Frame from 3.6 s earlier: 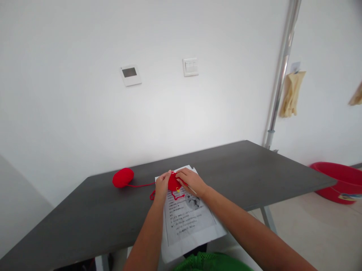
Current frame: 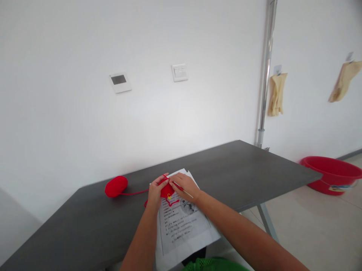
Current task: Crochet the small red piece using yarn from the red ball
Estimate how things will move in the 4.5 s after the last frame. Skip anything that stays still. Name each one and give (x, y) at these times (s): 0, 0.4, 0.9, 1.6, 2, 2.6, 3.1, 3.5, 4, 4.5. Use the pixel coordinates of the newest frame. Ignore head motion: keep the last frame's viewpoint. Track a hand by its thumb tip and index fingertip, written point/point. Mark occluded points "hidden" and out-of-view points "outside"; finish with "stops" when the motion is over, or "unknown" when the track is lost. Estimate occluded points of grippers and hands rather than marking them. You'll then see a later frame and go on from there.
red-handled crochet hook: (180, 187) (180, 188) (179, 187) (188, 173) (189, 172) (186, 175) (186, 174) (186, 173) (182, 180) (184, 175)
left hand: (169, 180)/(168, 173) (169, 180)/(167, 175) (168, 181)/(167, 176) (171, 183)/(170, 178) (170, 183)/(170, 179) (171, 186)/(171, 181) (169, 185)/(168, 180) (168, 182)/(168, 180) (169, 184)/(169, 180) (165, 178)/(165, 175)
right hand: (172, 184)/(169, 184) (172, 184)/(170, 184) (172, 186)/(171, 187) (177, 175)/(176, 179) (179, 174)/(177, 178) (179, 174)/(178, 178) (179, 173)/(179, 177) (178, 173)/(176, 174) (173, 183)/(170, 182) (174, 177)/(172, 181)

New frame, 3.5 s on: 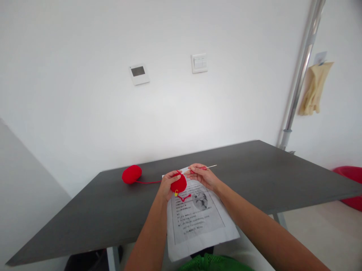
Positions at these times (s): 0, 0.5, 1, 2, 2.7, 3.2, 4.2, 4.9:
red-handled crochet hook: (200, 169) (195, 175) (198, 170) (195, 179) (188, 184) (189, 188) (194, 178) (195, 176)
left hand: (182, 176)/(181, 173) (182, 177)/(182, 173) (178, 171)/(178, 169) (184, 177)/(181, 164) (182, 175)/(175, 164) (173, 167)/(179, 168) (179, 170)/(179, 165) (183, 179)/(180, 165)
right hand: (192, 168)/(189, 169) (186, 177)/(183, 176) (188, 172)/(186, 175) (185, 178)/(182, 178) (182, 181)/(178, 176) (181, 186)/(175, 180) (185, 177)/(182, 176) (186, 176)/(183, 176)

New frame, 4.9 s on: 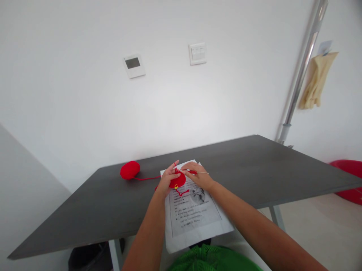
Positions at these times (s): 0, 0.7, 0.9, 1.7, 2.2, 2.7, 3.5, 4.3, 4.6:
red-handled crochet hook: (192, 172) (194, 169) (193, 170) (197, 165) (198, 165) (198, 166) (199, 165) stops
left hand: (181, 174)/(178, 160) (179, 175)/(178, 160) (178, 173)/(176, 160) (176, 175)/(179, 163) (176, 176)/(180, 166) (176, 177)/(179, 167) (175, 176)/(179, 168) stops
right hand: (184, 172)/(181, 172) (185, 170)/(181, 171) (184, 171)/(181, 170) (187, 165)/(185, 169) (187, 166)/(186, 171) (187, 167)/(186, 171) (189, 166)/(187, 171) stops

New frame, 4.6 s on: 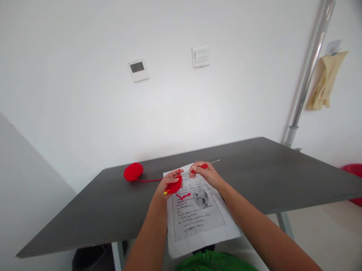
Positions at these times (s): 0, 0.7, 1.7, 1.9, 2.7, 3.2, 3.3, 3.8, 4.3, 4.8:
small round red crochet piece with yellow marker: (175, 185) (173, 185) (177, 189) (179, 185) (182, 181) stops
red-handled crochet hook: (203, 166) (202, 168) (199, 171) (200, 172) (199, 170) (202, 169) (202, 169) (200, 172) (197, 174) (196, 175)
left hand: (179, 180)/(183, 172) (177, 179)/(182, 171) (182, 182)/(186, 174) (183, 180)/(185, 170) (183, 175)/(181, 164) stops
right hand: (193, 168)/(190, 172) (191, 169)/(189, 174) (189, 174)/(189, 177) (188, 175)/(188, 176) (189, 172)/(187, 173) (190, 169)/(190, 173) (190, 170)/(189, 173) (189, 172)/(189, 175) stops

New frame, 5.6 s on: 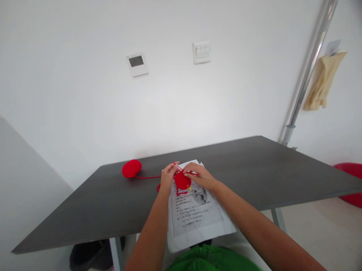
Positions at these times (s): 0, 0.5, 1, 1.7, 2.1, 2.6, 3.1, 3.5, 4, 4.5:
red-handled crochet hook: (193, 174) (194, 173) (194, 172) (194, 173) (194, 174) (193, 174) (193, 173) (192, 173) (195, 167) (199, 160)
left hand: (178, 165)/(179, 162) (179, 167)/(179, 169) (179, 168)/(179, 171) (179, 167)/(179, 168) (183, 170)/(181, 161) (183, 171)/(179, 160) (181, 170)/(177, 159) (179, 169)/(175, 159) (182, 171)/(178, 161) (183, 171)/(180, 162)
right hand: (186, 174)/(183, 175) (185, 174)/(182, 176) (186, 173)/(183, 173) (187, 174)/(184, 175) (187, 174)/(184, 173) (187, 174)/(184, 173) (186, 172)/(184, 172) (186, 173)/(184, 173) (188, 168)/(187, 170) (192, 160)/(190, 165)

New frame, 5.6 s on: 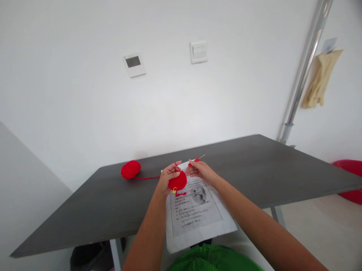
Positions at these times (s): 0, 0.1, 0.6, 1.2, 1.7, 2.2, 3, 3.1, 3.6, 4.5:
red-handled crochet hook: (195, 162) (195, 162) (200, 163) (200, 163) (199, 164) (196, 171) stops
left hand: (180, 173)/(180, 162) (180, 173)/(180, 162) (180, 170)/(179, 162) (181, 170)/(181, 166) (180, 171)/(179, 162) (182, 171)/(179, 159) (179, 166)/(179, 162) (178, 166)/(179, 164) (178, 166)/(177, 168) (177, 169)/(178, 169)
right hand: (189, 160)/(187, 170) (189, 160)/(187, 170) (190, 164)/(189, 170) (191, 163)/(189, 168) (189, 162)/(187, 169) (186, 170)/(186, 172) stops

